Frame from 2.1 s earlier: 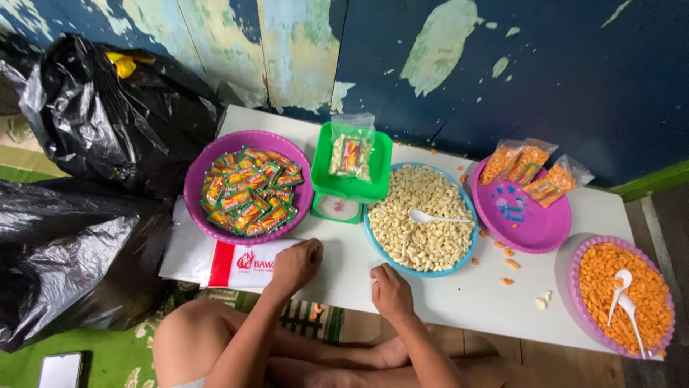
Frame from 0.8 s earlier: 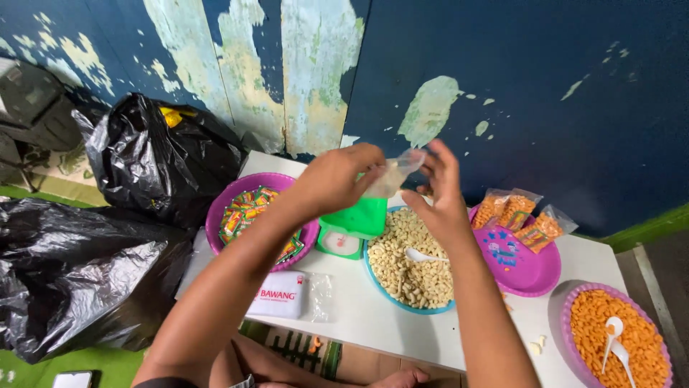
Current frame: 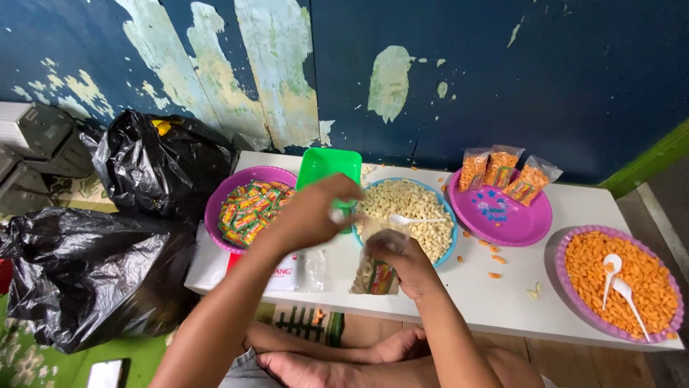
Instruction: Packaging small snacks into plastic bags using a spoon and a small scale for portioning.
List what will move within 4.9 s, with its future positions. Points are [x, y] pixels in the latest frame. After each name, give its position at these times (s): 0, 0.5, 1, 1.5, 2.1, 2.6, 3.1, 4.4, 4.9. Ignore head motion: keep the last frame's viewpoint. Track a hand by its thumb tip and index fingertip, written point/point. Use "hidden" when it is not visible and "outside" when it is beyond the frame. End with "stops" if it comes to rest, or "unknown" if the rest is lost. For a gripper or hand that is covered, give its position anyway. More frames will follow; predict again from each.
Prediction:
clear bag of pale snacks with sachet: [378, 262] [384, 264] [382, 252] [364, 263] [359, 252] [356, 258] [357, 262] [370, 269] [370, 258]
left hand: [358, 220]/[358, 200] [394, 207]/[396, 200] [375, 220]/[377, 216] [360, 248]/[353, 220] [358, 254]/[355, 236] [351, 256]/[353, 252] [344, 253]/[346, 249] [351, 236]/[349, 238] [357, 229]/[354, 227]
right hand: [369, 247]/[368, 244] [374, 251]/[371, 247] [370, 238]/[371, 232] [353, 245]/[354, 246] [351, 237]/[350, 237] [387, 218]/[380, 219] [395, 230]/[386, 230] [361, 269]/[364, 264] [357, 263]/[362, 254]

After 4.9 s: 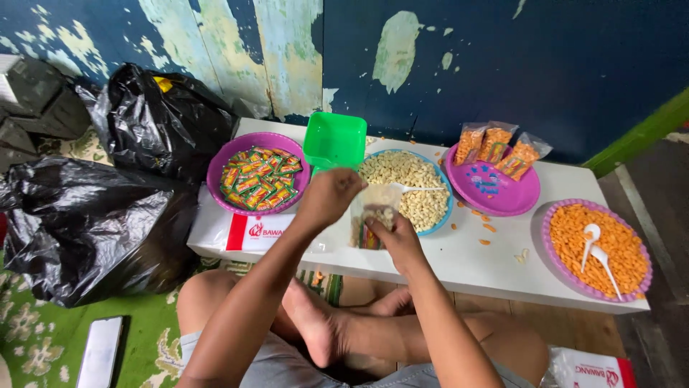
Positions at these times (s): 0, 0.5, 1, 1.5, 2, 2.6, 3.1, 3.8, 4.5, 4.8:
clear bag of pale snacks with sachet: [374, 218] [383, 187] [378, 191] [359, 226] [351, 219] [358, 216] [357, 217] [364, 217] stops
white plastic spoon: [412, 189] [412, 189] [412, 189] [412, 189] [412, 189] [412, 189] [412, 189] [412, 189] [414, 198] [413, 203]
left hand: [364, 185]/[361, 185] [366, 160]/[366, 158] [361, 174]/[361, 173] [346, 207]/[347, 210] [346, 203]/[341, 210] [346, 204]/[354, 207] [354, 207]/[349, 215] [352, 213]/[347, 221] [355, 206]/[361, 200] [353, 207]/[360, 201]
right hand: [362, 220]/[366, 213] [368, 185]/[372, 180] [362, 198]/[369, 187] [350, 229]/[353, 223] [364, 219]/[365, 213] [375, 211]/[369, 204] [360, 219]/[362, 223] [371, 219]/[373, 224] [420, 199]/[420, 197] [415, 205]/[412, 199]

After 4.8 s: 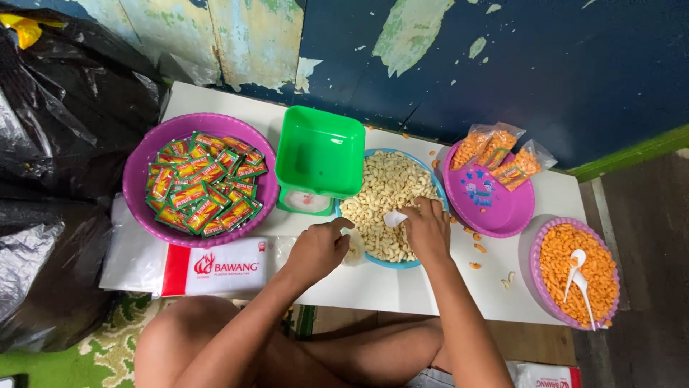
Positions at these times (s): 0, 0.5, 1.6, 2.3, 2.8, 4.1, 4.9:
white plastic spoon: [405, 218] [422, 243] [410, 232] [408, 227] [398, 239] [393, 233] [421, 230]
left hand: [341, 239]/[349, 228] [342, 239]/[348, 230] [340, 237]/[348, 219] [336, 235]/[339, 230] stops
right hand: [407, 220]/[405, 213] [432, 251]/[425, 248] [416, 240]/[414, 229] [418, 238]/[411, 226] [407, 248]/[399, 241] [405, 241]/[393, 229] [433, 240]/[427, 231]

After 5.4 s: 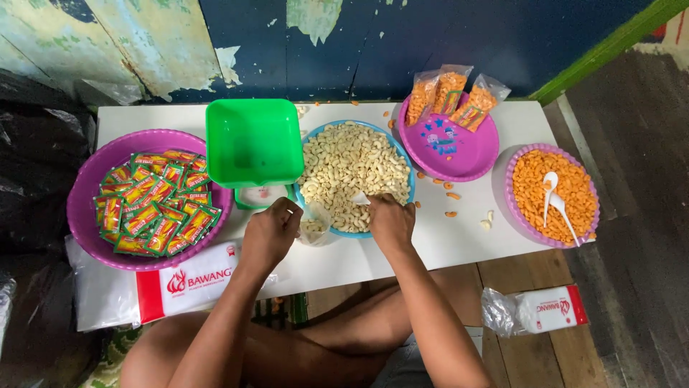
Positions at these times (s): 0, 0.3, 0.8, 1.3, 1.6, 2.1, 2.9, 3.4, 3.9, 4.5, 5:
white plastic spoon: [367, 200] [376, 204] [357, 205] [382, 202] [387, 215] [362, 205] [354, 207] [370, 198] [367, 211] [362, 200] [367, 203]
right hand: [375, 207]/[368, 199] [385, 210]/[378, 201] [367, 212]/[357, 201] [398, 212]/[385, 202] [397, 231]/[390, 222] [373, 214]/[366, 205] [368, 217]/[358, 205] [386, 206]/[373, 194] [380, 220]/[372, 214] [371, 209]/[366, 198] [374, 212]/[370, 202]

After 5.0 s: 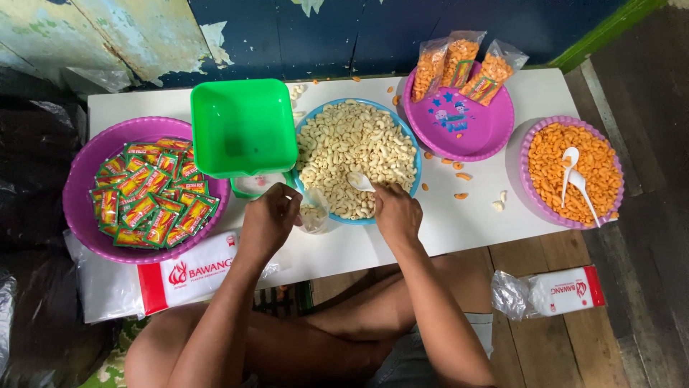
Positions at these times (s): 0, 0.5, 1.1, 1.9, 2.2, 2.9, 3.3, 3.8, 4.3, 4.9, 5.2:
clear bag of pale snacks with sachet: [313, 212] [314, 212] [314, 213] [314, 211] [313, 212] [315, 213] [314, 211] [314, 215] [328, 221] [329, 225] [327, 227]
white plastic spoon: [370, 186] [371, 193] [374, 183] [365, 171] [373, 168] [336, 196] [363, 155] [356, 171] stops
left hand: [299, 202]/[300, 201] [298, 200]/[301, 200] [298, 200]/[300, 201] [299, 201]/[301, 201] [299, 200]/[301, 200] [298, 200]/[300, 198] [299, 200]/[301, 199] [296, 203]/[296, 201] [318, 214]/[316, 209] [316, 199]/[315, 204] [276, 188]/[282, 183]
right hand: [378, 197]/[374, 186] [380, 200]/[374, 192] [383, 190]/[377, 180] [373, 179]/[367, 170] [380, 174]/[375, 167] [360, 195]/[342, 192] [372, 160]/[363, 151] [330, 220]/[332, 220] [345, 215]/[344, 213] [313, 228]/[322, 207] [312, 238]/[326, 205]

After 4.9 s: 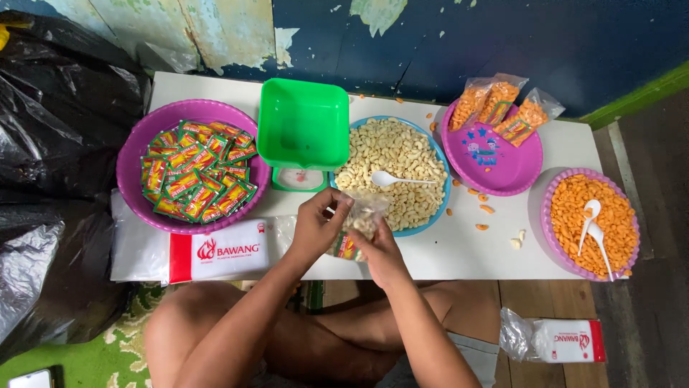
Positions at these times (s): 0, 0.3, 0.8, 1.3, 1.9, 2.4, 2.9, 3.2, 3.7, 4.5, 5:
clear bag of pale snacks with sachet: [357, 228] [354, 230] [361, 227] [357, 227] [332, 140] [308, 120] [305, 114] stops
left hand: [352, 200]/[350, 205] [321, 182]/[326, 179] [358, 213]/[349, 213] [353, 207]/[350, 211] [310, 111]/[306, 104] [289, 85]/[288, 80] [263, 201]/[261, 205] [294, 221]/[288, 228] [298, 227]/[295, 227] [299, 227]/[296, 227] [322, 247]/[316, 245]
right hand: [345, 227]/[354, 209] [342, 237]/[358, 209] [374, 210]/[370, 216] [363, 214]/[362, 219] [354, 108]/[354, 112] [330, 89]/[324, 87] [340, 224]/[337, 232] [325, 243]/[319, 237] [330, 241]/[324, 237] [332, 239]/[326, 238] [333, 243]/[331, 244]

